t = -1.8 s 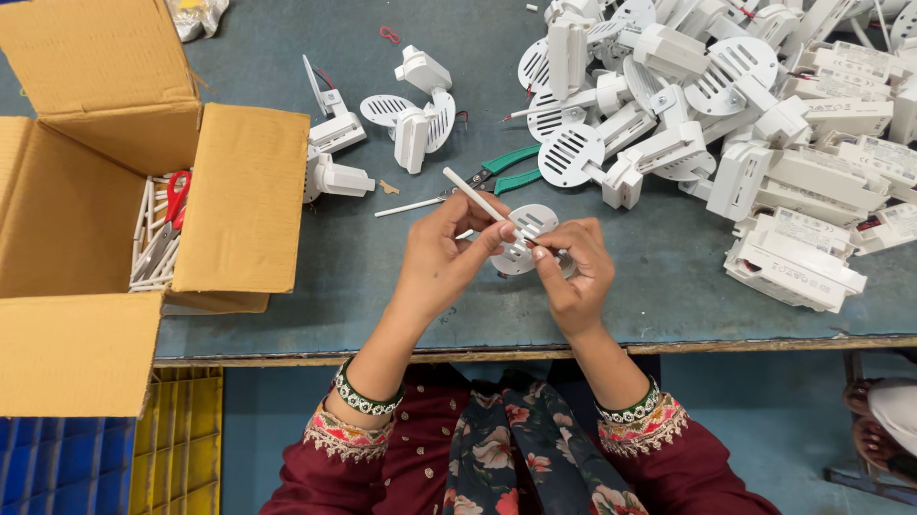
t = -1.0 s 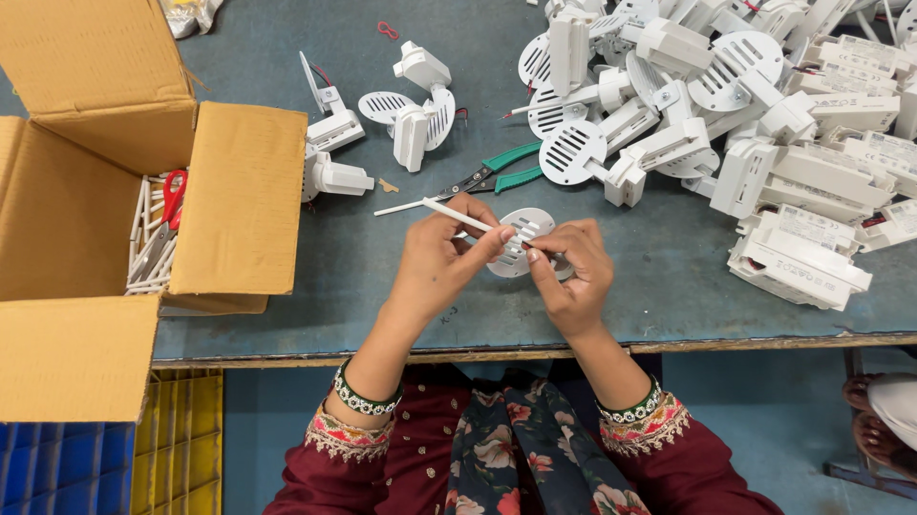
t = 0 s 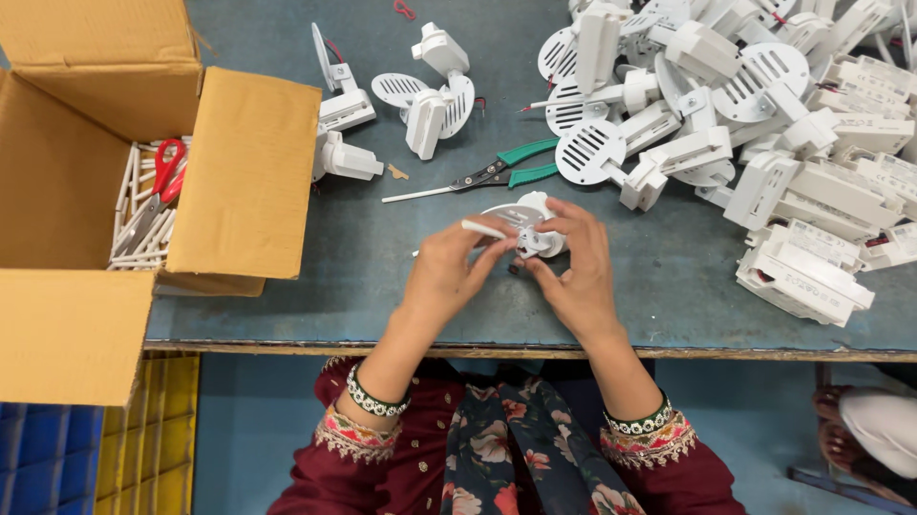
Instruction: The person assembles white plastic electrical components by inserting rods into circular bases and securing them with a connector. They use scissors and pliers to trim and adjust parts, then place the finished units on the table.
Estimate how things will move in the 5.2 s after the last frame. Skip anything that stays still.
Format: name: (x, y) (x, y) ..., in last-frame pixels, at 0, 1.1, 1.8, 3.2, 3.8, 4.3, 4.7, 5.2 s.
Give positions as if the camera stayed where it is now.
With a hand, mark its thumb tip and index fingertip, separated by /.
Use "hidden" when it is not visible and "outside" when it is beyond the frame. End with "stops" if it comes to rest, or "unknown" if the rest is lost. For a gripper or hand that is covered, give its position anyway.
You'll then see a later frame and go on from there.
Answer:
white fixture with round slotted plate: (532, 226) (524, 221) (528, 220) (524, 222) (524, 219) (515, 237) stops
thin white tube: (484, 229) (504, 231) (511, 235) (504, 242) (516, 239) (491, 259) (501, 254) (506, 256)
left hand: (509, 244)/(507, 231) (527, 255)/(516, 224) (529, 243)/(514, 214) (519, 247)/(512, 218) (532, 246)/(518, 232) (474, 263)/(481, 259) (492, 262)/(486, 254) (500, 250)/(503, 266)
right hand: (526, 262)/(545, 227) (523, 247)/(544, 219) (527, 250)/(543, 218) (519, 248)/(545, 221) (525, 244)/(544, 218) (510, 265)/(517, 250) stops

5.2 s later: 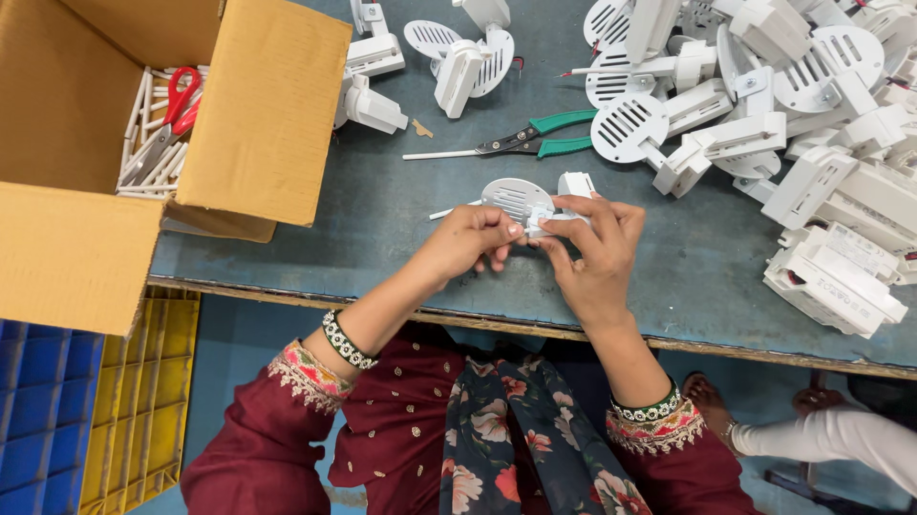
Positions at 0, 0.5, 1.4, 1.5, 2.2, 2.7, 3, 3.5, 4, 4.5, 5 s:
thin white tube: (524, 232) (505, 231) (522, 233) (521, 230) hidden hidden hidden hidden hidden (513, 233) (507, 244)
left hand: (519, 225)/(520, 243) (522, 235)/(511, 230) (520, 227)/(516, 244) (517, 226)/(508, 244) (520, 244)/(513, 229) (508, 238)/(504, 227) (517, 233)/(515, 236) (509, 245)/(508, 231) (512, 222)/(514, 241) (501, 234)/(500, 236) (516, 240)/(515, 238)

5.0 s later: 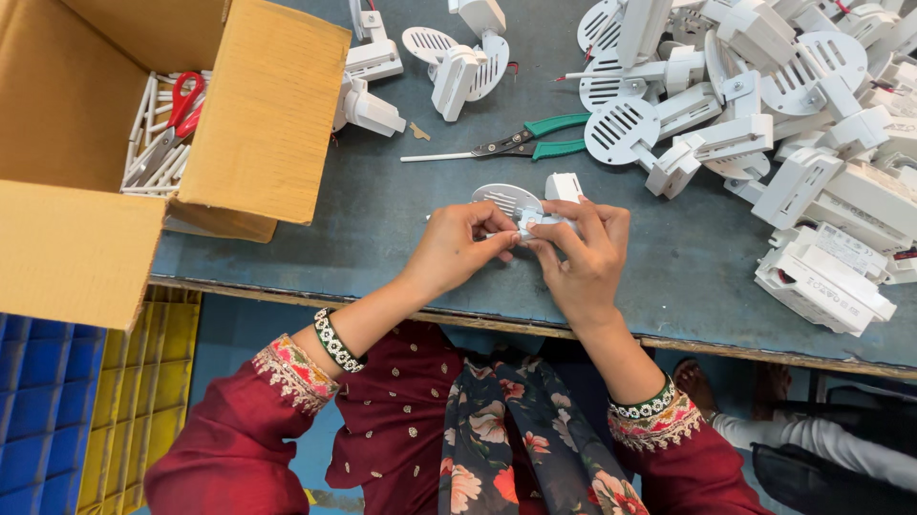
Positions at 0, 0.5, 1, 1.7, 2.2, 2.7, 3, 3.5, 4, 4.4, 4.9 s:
white fixture with round slotted plate: (530, 210) (546, 211) (561, 214) (549, 216) (475, 251) (470, 274) (499, 247) stops
thin white tube: (507, 235) (543, 215) (553, 221) (550, 220) (497, 266) (455, 302) (470, 279) (470, 279) (470, 279) (470, 279) (502, 248)
red-handled scissors: (172, 130) (172, 130) (172, 130) (172, 130) (172, 130) (172, 130) (201, 107) (48, 56) (526, 350) (531, 378) (540, 343)
left hand: (515, 237)/(513, 236) (499, 232)/(498, 219) (542, 200)/(539, 192) (485, 171)/(475, 167) (528, 197)/(530, 186) (194, 44)/(177, 28) (194, 147)/(183, 131) (73, 147)/(95, 136) (502, 364)/(506, 336) (481, 287)/(473, 254) (501, 253)/(493, 241)
right hand: (528, 238)/(533, 228) (560, 216)/(587, 201) (561, 218)/(587, 202) (568, 217)/(593, 202) (558, 222)/(582, 203) (572, 240)/(587, 198) (599, 253)/(620, 224) (589, 266)/(590, 272) (549, 387)/(550, 349) (552, 424)/(553, 377) (546, 386)/(524, 356)

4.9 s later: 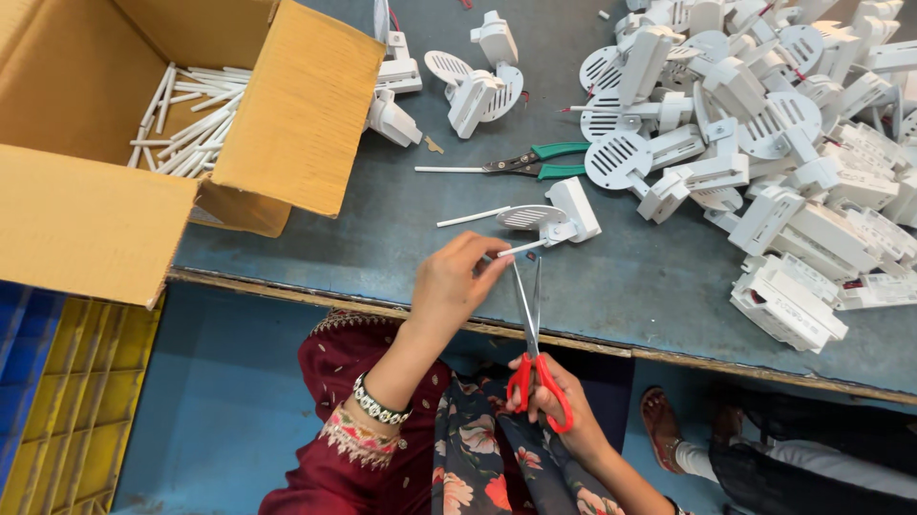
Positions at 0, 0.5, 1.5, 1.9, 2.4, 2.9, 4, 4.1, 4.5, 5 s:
thin white tube: (520, 249) (526, 250) (512, 261) (504, 252) (500, 248) (512, 252) (529, 260) stops
red-handled scissors: (533, 351) (533, 349) (597, 207) (571, 151) (555, 343) (531, 358) (517, 351) (514, 355) (647, 293) (638, 245)
small white tube offcut: hidden hidden hidden hidden hidden hidden hidden hidden (495, 288) (563, 319)
left hand: (508, 260)/(500, 248) (504, 251)/(503, 252) (490, 265)/(489, 262) (478, 260)/(479, 256) (486, 256)/(484, 250) (489, 251)/(492, 258) (499, 264)/(498, 265) (498, 267)/(497, 266) (496, 276)/(489, 293) (514, 268)/(512, 255)
right hand: (541, 389)/(514, 365) (534, 390)/(513, 360) (591, 200)/(597, 170) (530, 186)/(545, 162) (532, 382)/(529, 343) (517, 395)/(511, 372) (497, 385)/(505, 375) (495, 392)/(501, 376) (612, 332)/(645, 299) (637, 271)/(634, 227)

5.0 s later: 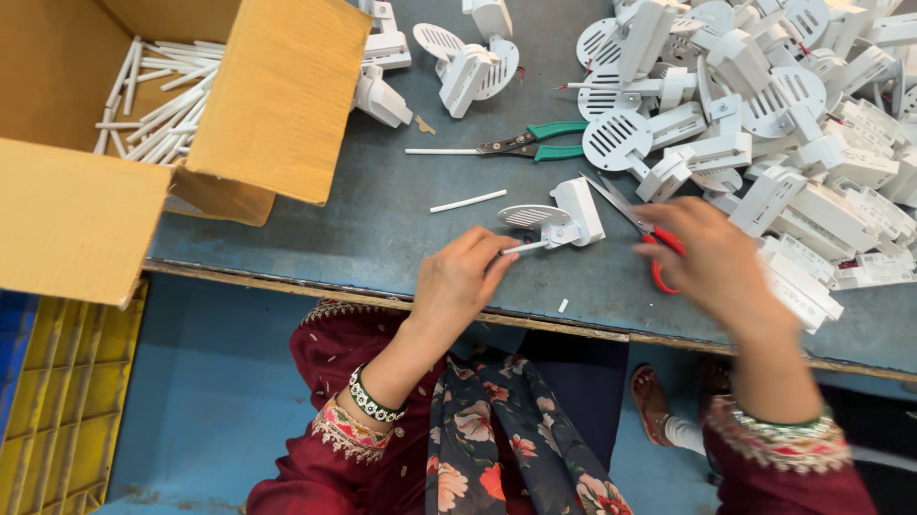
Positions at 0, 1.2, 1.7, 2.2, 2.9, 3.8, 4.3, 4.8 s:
white fixture with round slotted plate: (559, 220) (569, 214) (558, 220) (561, 219) (798, 51) (728, 89) stops
red-handled scissors: (645, 229) (657, 232) (657, 232) (657, 232) (657, 232) (647, 231) (549, 152) hidden
thin white tube: (468, 200) (468, 200) (468, 200) (468, 200) (468, 200) (469, 196) (457, 161) (436, 173)
left hand: (516, 257)/(513, 243) (534, 255)/(532, 244) (532, 255)/(530, 243) (533, 256)/(529, 242) (549, 316)/(553, 274) (460, 200)/(458, 193) (445, 167)/(444, 162) (440, 178)/(440, 163)
right hand: (643, 256)/(640, 210) (554, 251)/(562, 223) (553, 250)/(562, 223) (559, 249)/(567, 223) (767, 112)/(797, 85) (651, 277)/(676, 247) (589, 210)/(588, 180) unknown

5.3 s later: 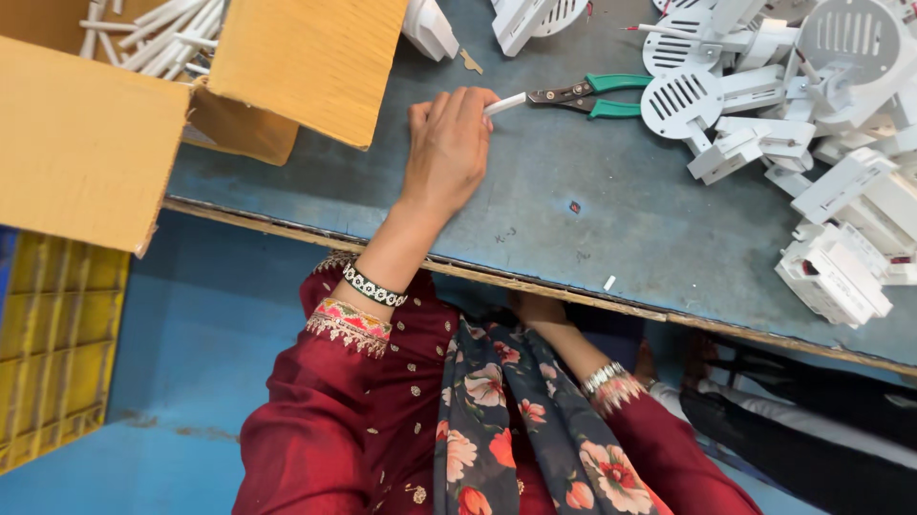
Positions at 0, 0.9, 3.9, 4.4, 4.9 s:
thin white tube: (502, 106) (463, 81) hidden (551, 151) (553, 137)
thin white tube: (503, 102) (466, 76) hidden (554, 144) (554, 133)
left hand: (486, 121)/(495, 109) (460, 100)/(466, 86) (555, 145)/(545, 143) (555, 150)/(555, 141) (545, 147)/(549, 136)
right hand: (507, 294)/(513, 280) (499, 324)/(493, 306) (598, 165)/(601, 161) (587, 162)/(589, 160) (594, 159)/(598, 157)

